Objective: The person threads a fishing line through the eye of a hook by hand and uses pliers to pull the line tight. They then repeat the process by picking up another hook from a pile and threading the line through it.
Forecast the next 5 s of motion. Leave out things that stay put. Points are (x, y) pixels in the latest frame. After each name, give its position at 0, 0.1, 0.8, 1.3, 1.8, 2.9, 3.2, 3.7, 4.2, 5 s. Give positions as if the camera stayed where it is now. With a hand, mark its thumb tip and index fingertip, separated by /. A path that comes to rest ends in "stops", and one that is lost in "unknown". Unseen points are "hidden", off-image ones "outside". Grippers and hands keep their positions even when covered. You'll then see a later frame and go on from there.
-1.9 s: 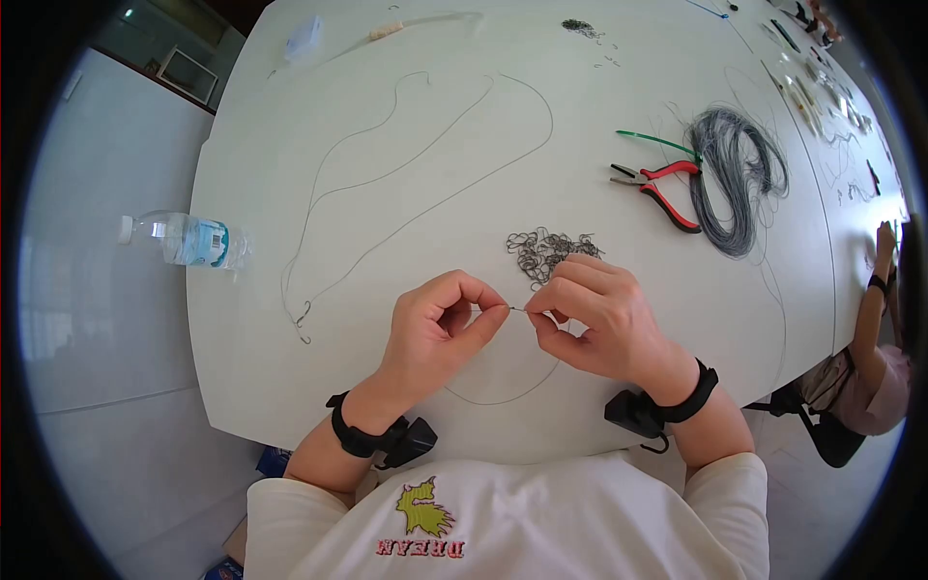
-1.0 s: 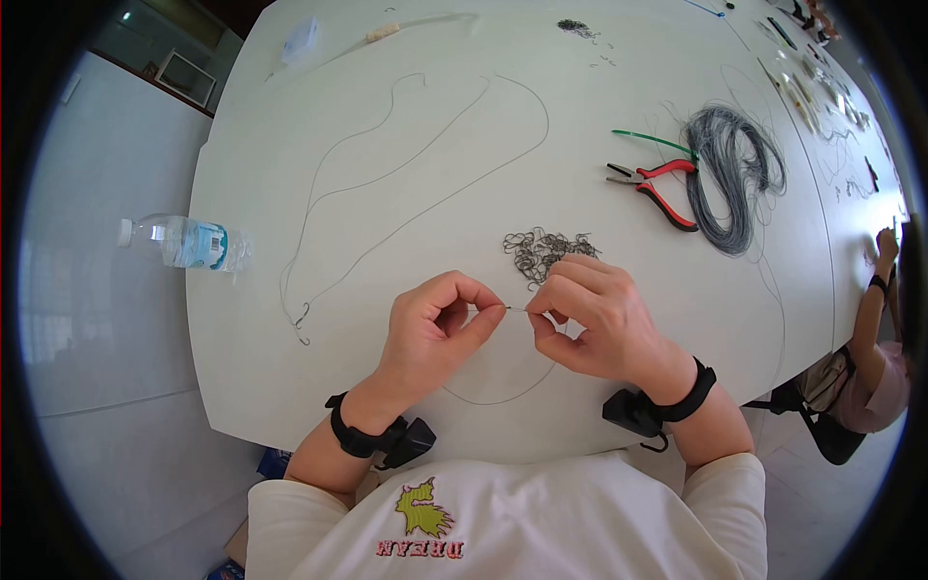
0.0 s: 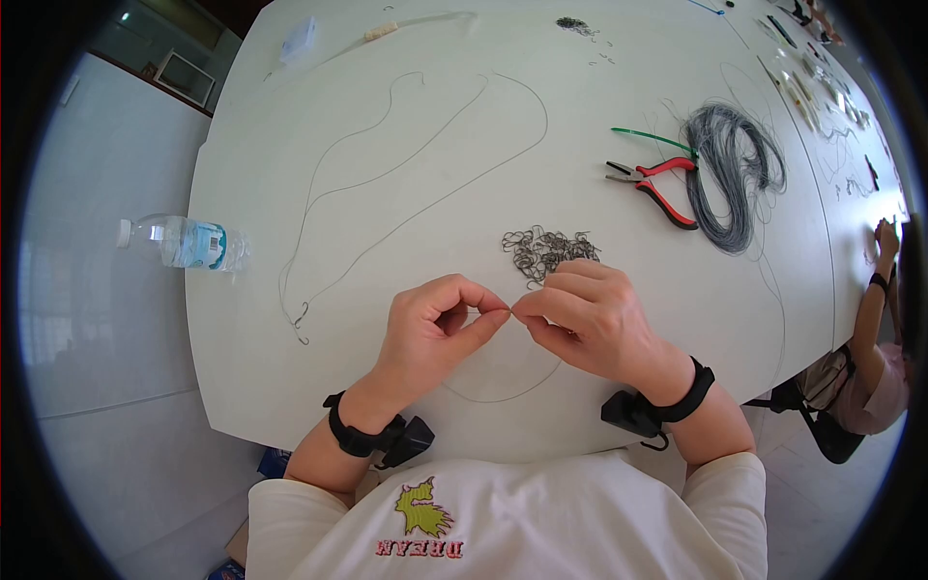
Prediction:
thin gray fishing line: (502, 400) (502, 401) (499, 403) (502, 401) (496, 404) (503, 385) (505, 392) (504, 387) (492, 373) (512, 355)
small metal fishing hook: (512, 310) (512, 311) (501, 304) (508, 318) (489, 298) (494, 307) (491, 299) (491, 296) (483, 288) (515, 316)
left hand: (498, 314)/(493, 314) (498, 315)/(494, 313) (488, 307)/(481, 309) (495, 320)/(488, 318) (476, 305)/(470, 309) (478, 312)/(478, 309) (476, 301)/(472, 297) (470, 298)/(466, 294) (472, 288)/(466, 293) (496, 313)/(497, 316)
right hand: (531, 316)/(536, 313) (531, 318)/(536, 315) (528, 318)/(533, 307) (530, 307)/(537, 302) (500, 318)/(504, 313) (502, 320)/(505, 320) (503, 319)/(503, 281) (504, 308)/(510, 307) (507, 328)/(504, 326) (525, 296)/(530, 296)

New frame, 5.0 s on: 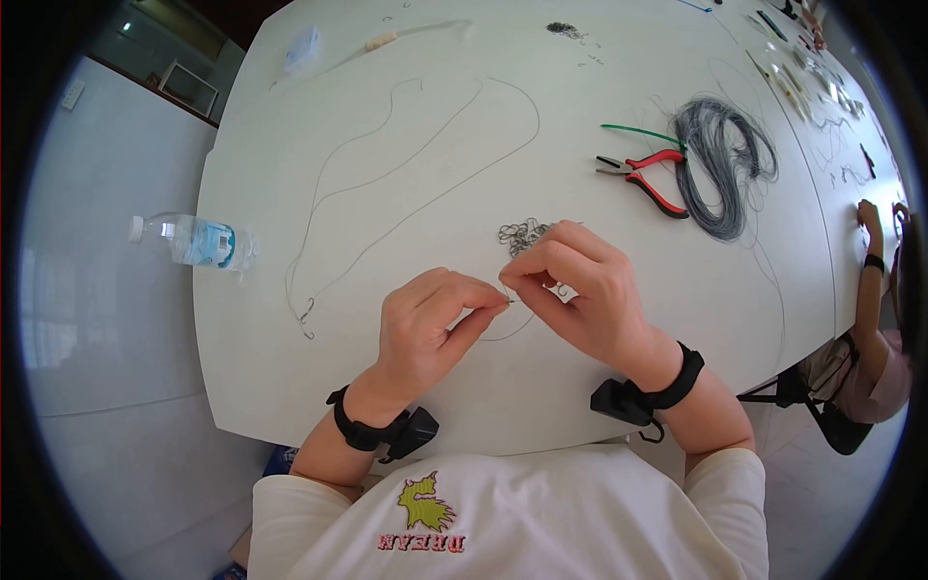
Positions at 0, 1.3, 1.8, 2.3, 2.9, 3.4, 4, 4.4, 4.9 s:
thin gray fishing line: (508, 336) (496, 332) (506, 331) (508, 326) (501, 345) (496, 338) (497, 333) (495, 317) (494, 325)
small metal fishing hook: (510, 300) (501, 292) (505, 300) (506, 307) (495, 290) (485, 280) (492, 285) (491, 290) (490, 299)
left hand: (492, 299)/(493, 299) (482, 292)/(483, 292) (486, 300)/(487, 301) (489, 308)/(489, 307) (483, 296)/(475, 299) (472, 283)/(465, 287) (471, 280)/(472, 278) (476, 296)/(479, 280) (472, 301)/(468, 296)
right hand: (518, 279)/(522, 278) (521, 302)/(518, 303) (528, 274)/(535, 277) (510, 282)/(516, 281) (503, 303)/(501, 288) (497, 295)/(492, 284) (507, 287)/(510, 292) (507, 290)/(510, 296) (509, 302)/(512, 301)

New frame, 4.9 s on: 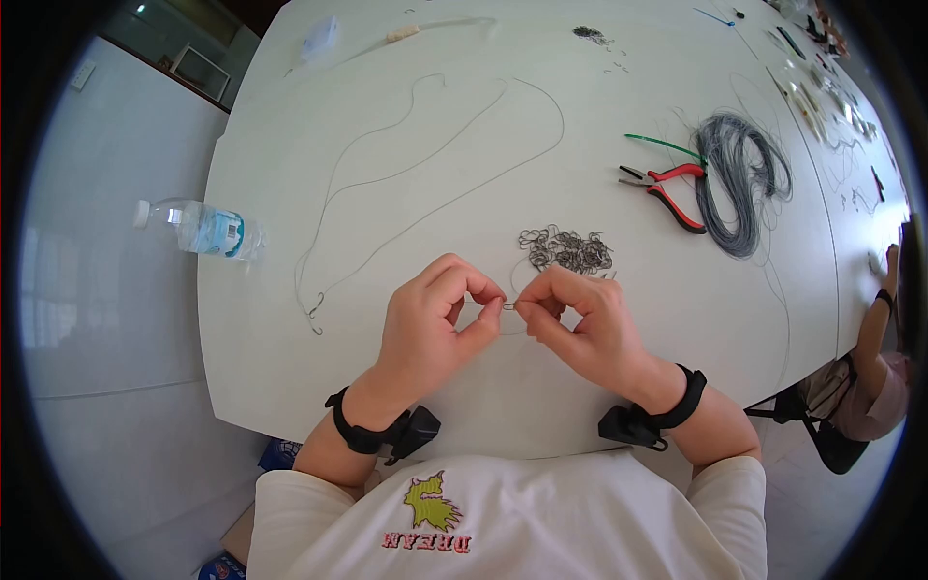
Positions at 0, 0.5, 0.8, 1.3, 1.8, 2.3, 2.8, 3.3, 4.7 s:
thin gray fishing line: (512, 332) (515, 330) (514, 333) (511, 344) (518, 324) (513, 347) (512, 342) (512, 337) (529, 322)
small metal fishing hook: (509, 306) (517, 307) (518, 309) (516, 319) (523, 304) (521, 302) (515, 290) (506, 280) (529, 314)
left hand: (491, 306)/(487, 302) (499, 307)/(499, 300) (503, 309)/(500, 310) (501, 316)/(499, 319) (502, 315)/(508, 301) (504, 308)/(502, 307) (496, 298)/(494, 297) (489, 288)/(484, 289) (502, 310)/(504, 311)

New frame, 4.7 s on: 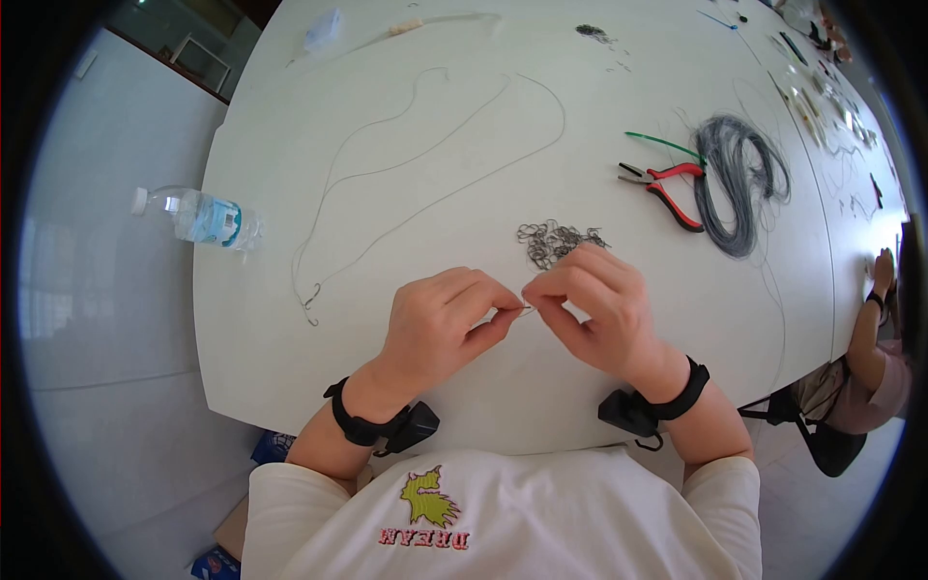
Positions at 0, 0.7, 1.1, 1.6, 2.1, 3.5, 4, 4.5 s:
thin gray fishing line: (528, 315) (511, 298) (537, 308) (513, 299) (517, 284) (506, 264) (503, 294) (519, 327)
small metal fishing hook: (528, 307) (514, 288) (530, 310) (516, 288) (525, 305) (529, 308) (494, 285) (504, 283)
left hand: (501, 302)/(504, 303) (492, 290)/(490, 291) (505, 306)/(508, 305) (494, 290)/(493, 291) (506, 305)/(504, 308) (510, 304)/(512, 302) (491, 290)/(491, 286) (485, 279)/(485, 276)
right hand: (537, 297)/(539, 298) (523, 315)/(525, 317) (538, 286)/(540, 280) (527, 311)/(528, 315) (531, 295)/(534, 289) (526, 295)/(526, 293) (517, 311)/(518, 312) (519, 340)/(519, 328)

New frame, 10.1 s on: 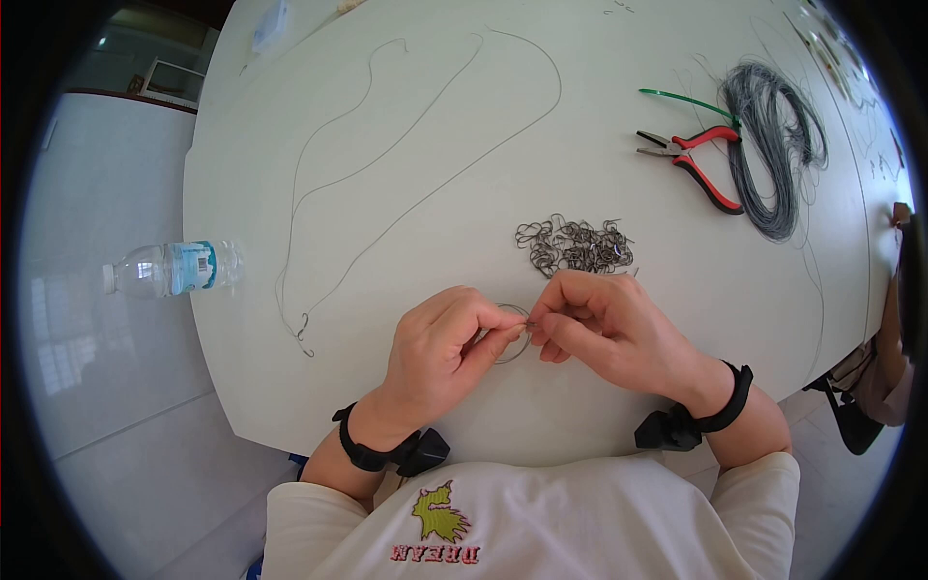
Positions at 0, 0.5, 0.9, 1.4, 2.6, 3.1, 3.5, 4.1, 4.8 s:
red and black pliers: (693, 157) (693, 157) (693, 157) (693, 157) (693, 157) (694, 157) (684, 176) (569, 285) (562, 292)
thin gray fishing line: (512, 358) (512, 358) (512, 359) (513, 358) (511, 378) (493, 349) (487, 347) stops
small metal fishing hook: (528, 323) (528, 323) (527, 323) (527, 324) (524, 317) (483, 288) (467, 268) (472, 270) (474, 272)
left hand: (511, 324)/(506, 324) (510, 324)/(504, 325) (512, 323)/(506, 325) (511, 323)/(505, 325) (507, 316)/(504, 315) (467, 292)/(466, 291) (451, 273)/(453, 274) (456, 275)/(456, 273) unknown
right hand: (544, 329)/(543, 331) (545, 331)/(545, 330) (547, 330)/(543, 330) (543, 330)/(542, 331) (546, 330)/(552, 328) (705, 173)/(717, 161) (700, 194)/(702, 186) (575, 300)/(609, 290) (565, 298)/(560, 252)

